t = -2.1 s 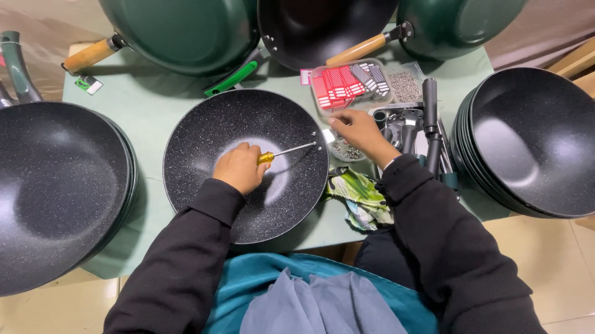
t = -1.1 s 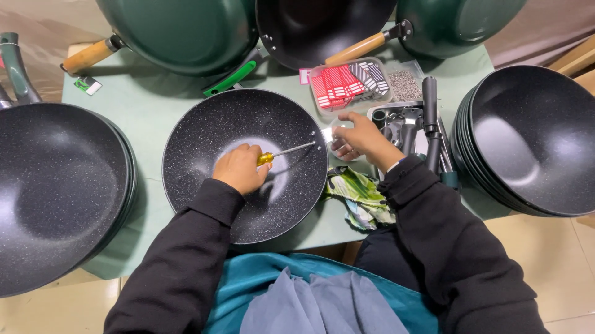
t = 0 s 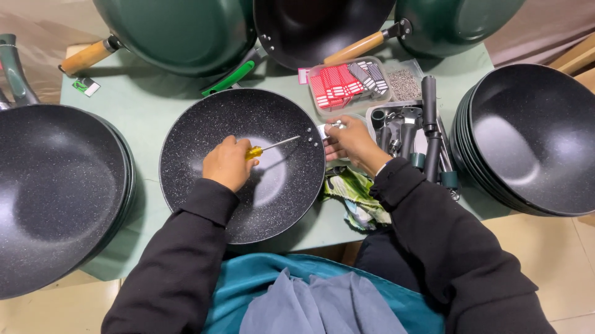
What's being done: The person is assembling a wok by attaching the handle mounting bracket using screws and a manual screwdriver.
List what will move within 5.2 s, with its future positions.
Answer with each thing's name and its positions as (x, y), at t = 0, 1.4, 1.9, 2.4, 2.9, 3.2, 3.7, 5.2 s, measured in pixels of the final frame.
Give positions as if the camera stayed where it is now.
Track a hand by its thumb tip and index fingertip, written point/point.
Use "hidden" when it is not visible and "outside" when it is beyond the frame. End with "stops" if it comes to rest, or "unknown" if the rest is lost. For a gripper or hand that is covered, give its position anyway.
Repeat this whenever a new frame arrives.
yellow-handled screwdriver: (262, 149) (274, 157) stops
left hand: (253, 160)/(245, 150) (263, 169)/(256, 159) (259, 164)/(254, 155) (262, 168)/(253, 159) stops
right hand: (327, 124)/(329, 120) (314, 130)/(328, 116) stops

